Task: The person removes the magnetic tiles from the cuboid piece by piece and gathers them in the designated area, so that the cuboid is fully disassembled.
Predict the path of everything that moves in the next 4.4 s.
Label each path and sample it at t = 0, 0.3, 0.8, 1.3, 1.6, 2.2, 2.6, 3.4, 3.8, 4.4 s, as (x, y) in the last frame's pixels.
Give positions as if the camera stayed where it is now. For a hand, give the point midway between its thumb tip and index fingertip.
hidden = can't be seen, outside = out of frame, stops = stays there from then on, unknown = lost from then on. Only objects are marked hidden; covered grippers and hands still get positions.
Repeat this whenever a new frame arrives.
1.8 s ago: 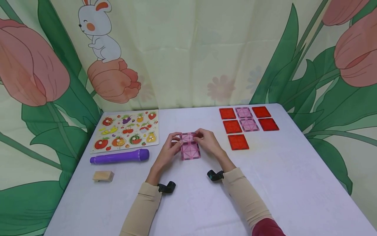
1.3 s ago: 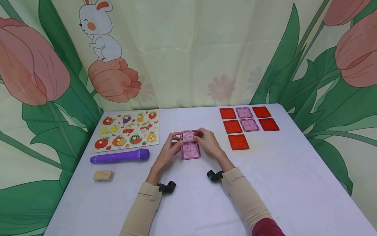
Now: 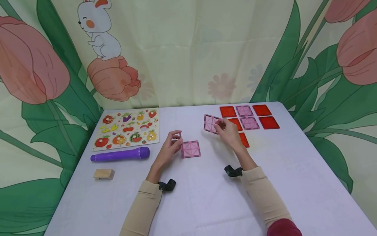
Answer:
pink square magnetic tile: (212, 125) (223, 124) (240, 122) (250, 124) (254, 127) (258, 135) stops
right hand: (218, 125) (229, 123) (247, 121) (259, 121) (265, 123) (267, 130) (265, 135) (263, 138) (261, 132) (245, 127)

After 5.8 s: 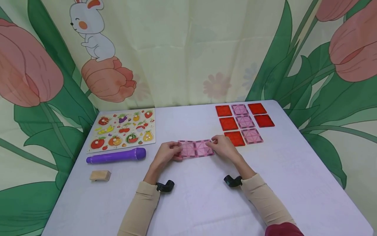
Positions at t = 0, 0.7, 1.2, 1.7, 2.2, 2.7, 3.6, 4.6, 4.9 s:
pink square magnetic tile: (204, 148) (204, 147) (203, 147) (209, 143) (226, 131) (253, 125) (272, 132) stops
pink square magnetic tile: (187, 149) (187, 150) (187, 149) (187, 150) (187, 150) (188, 150) (189, 150) (224, 157) (234, 158)
left hand: (184, 147) (184, 148) (184, 149) (183, 149) (183, 148) (183, 148) (185, 149) (221, 157) (231, 159)
right hand: (211, 143) (211, 143) (210, 143) (215, 141) (235, 128) (262, 123) (283, 130) (279, 134) (279, 135)

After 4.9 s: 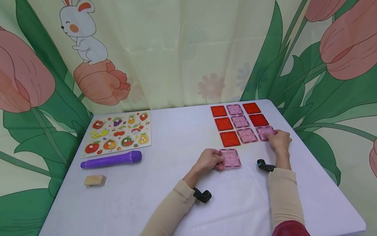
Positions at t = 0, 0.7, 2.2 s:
pink square magnetic tile: (230, 158) (239, 158) (239, 158)
left hand: (227, 159) (234, 155) (215, 138)
right hand: (274, 133) (273, 134) (269, 121)

